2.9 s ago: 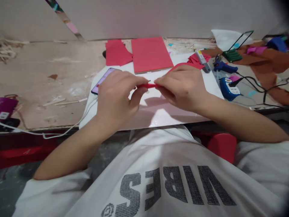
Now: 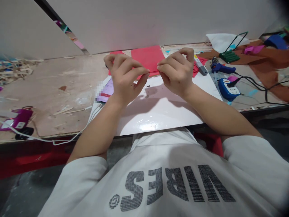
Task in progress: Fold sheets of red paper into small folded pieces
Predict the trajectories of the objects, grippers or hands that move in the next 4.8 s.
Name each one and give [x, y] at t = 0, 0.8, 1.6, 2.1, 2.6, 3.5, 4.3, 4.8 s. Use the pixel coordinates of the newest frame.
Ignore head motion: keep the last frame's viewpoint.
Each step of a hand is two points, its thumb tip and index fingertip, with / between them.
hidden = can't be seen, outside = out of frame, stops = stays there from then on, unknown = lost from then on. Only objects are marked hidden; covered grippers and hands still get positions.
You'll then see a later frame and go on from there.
red paper sheet: [153, 74] [153, 78] [152, 75] [160, 70] [157, 61] [154, 55] [159, 49] [157, 71]
left hand: [146, 68]/[142, 73] [147, 71]/[144, 76] [152, 77]/[150, 76] [145, 73]/[151, 70] [133, 64]/[137, 59] [142, 73]/[140, 63] [134, 65]/[133, 65] [146, 69]/[146, 71]
right hand: [161, 63]/[157, 71] [152, 71]/[149, 74] [152, 72]/[155, 77] [154, 75]/[158, 54] unknown

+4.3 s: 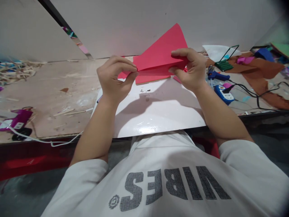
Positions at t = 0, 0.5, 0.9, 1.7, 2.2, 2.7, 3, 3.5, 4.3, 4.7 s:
red paper sheet: [160, 57] [158, 76] [157, 78] [158, 71] [160, 74] [159, 79] [159, 80] [158, 81] [156, 81] [156, 78]
left hand: [137, 71]/[136, 71] [148, 74]/[148, 76] [157, 94]/[156, 67] [154, 83]/[156, 74] [156, 84]/[154, 86] [152, 79]/[152, 82] [151, 77]/[151, 81] [151, 79]/[154, 80] [147, 78]/[151, 84] [147, 77]/[148, 81]
right hand: [165, 70]/[168, 55] [156, 80]/[159, 67] [156, 88]/[151, 76] [157, 79]/[156, 63] [158, 77]/[160, 61] [163, 75]/[163, 72] [163, 76]/[163, 73] [155, 85]/[157, 78] [161, 78]/[160, 82] [162, 76]/[164, 78]

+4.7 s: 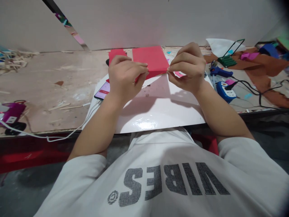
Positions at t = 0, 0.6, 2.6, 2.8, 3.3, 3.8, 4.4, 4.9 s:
red paper sheet: [156, 72] [154, 68] [124, 92] [151, 103] [160, 98] [160, 100] stops
small pink paper cutter: [179, 74] hidden [178, 75] [177, 74] [178, 75] [173, 87] [175, 87] [173, 98]
left hand: [147, 71]/[148, 76] [135, 70]/[135, 72] [119, 17]/[122, 15] [170, 73]/[170, 71] [166, 107]/[170, 98] [168, 107]/[169, 101] [164, 99]/[168, 93] [162, 98]/[167, 90]
right hand: [163, 70]/[165, 72] [170, 64]/[173, 66] [175, 77]/[176, 75] [182, 78]/[178, 73] [180, 76]/[180, 76] [175, 89]/[176, 91] [179, 88]/[176, 88] [177, 98]/[174, 101]

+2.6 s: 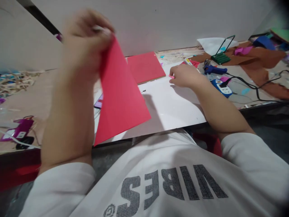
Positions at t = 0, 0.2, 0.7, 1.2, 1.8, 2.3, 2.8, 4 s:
red paper sheet: [120, 99] [148, 107] [157, 101] [156, 103] stops
small pink paper cutter: [173, 77] [172, 76] [172, 77] [169, 89] [171, 90] [170, 100] [167, 114] [168, 120]
left hand: [107, 33]/[110, 31] [163, 76]/[163, 75] [163, 109]/[167, 100] [165, 109]/[166, 103] [160, 102]/[164, 96] [159, 101]/[163, 93] stops
right hand: [169, 79]/[170, 77] [177, 80]/[172, 75] [174, 78]/[175, 78] [171, 91]/[172, 92] [174, 90]/[172, 90] [173, 100]/[171, 103] [169, 111]/[168, 115] [167, 117]/[168, 118]

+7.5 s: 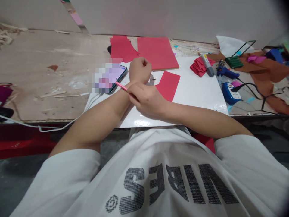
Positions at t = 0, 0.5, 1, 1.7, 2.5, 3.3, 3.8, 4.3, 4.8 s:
red paper sheet: [166, 89] [166, 89] [166, 89] [166, 93] [165, 98] [168, 94] [156, 101] [186, 84] [175, 103]
small pink paper cutter: [123, 87] [120, 90] [117, 99] [142, 57] hidden [179, 65] stops
left hand: [158, 56]/[151, 67] [150, 66]/[149, 71] [159, 63]/[150, 67] unknown
right hand: [127, 96]/[124, 98] [128, 97]/[124, 100] [126, 103]/[123, 106] [154, 68]/[143, 63] [162, 85]/[157, 67] unknown

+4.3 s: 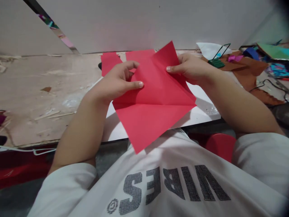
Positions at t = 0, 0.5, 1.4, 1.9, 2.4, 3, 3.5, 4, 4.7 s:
red paper sheet: [154, 99] [161, 111] [162, 117] [163, 116] [159, 112] stops
left hand: [148, 84]/[142, 71] [152, 122]/[157, 86] [160, 123]/[159, 102] [158, 121]/[160, 99] [142, 108]/[156, 106] [167, 116]/[163, 95] [167, 116]/[164, 94] [166, 115]/[165, 99] [166, 121]/[167, 100]
right hand: [162, 76]/[163, 69] [169, 92]/[163, 84] [165, 92]/[164, 91] [168, 93]/[163, 86] [168, 87]/[164, 82] [168, 85]/[169, 79] [170, 89]/[168, 83] [175, 89]/[174, 79] [177, 93]/[176, 84]

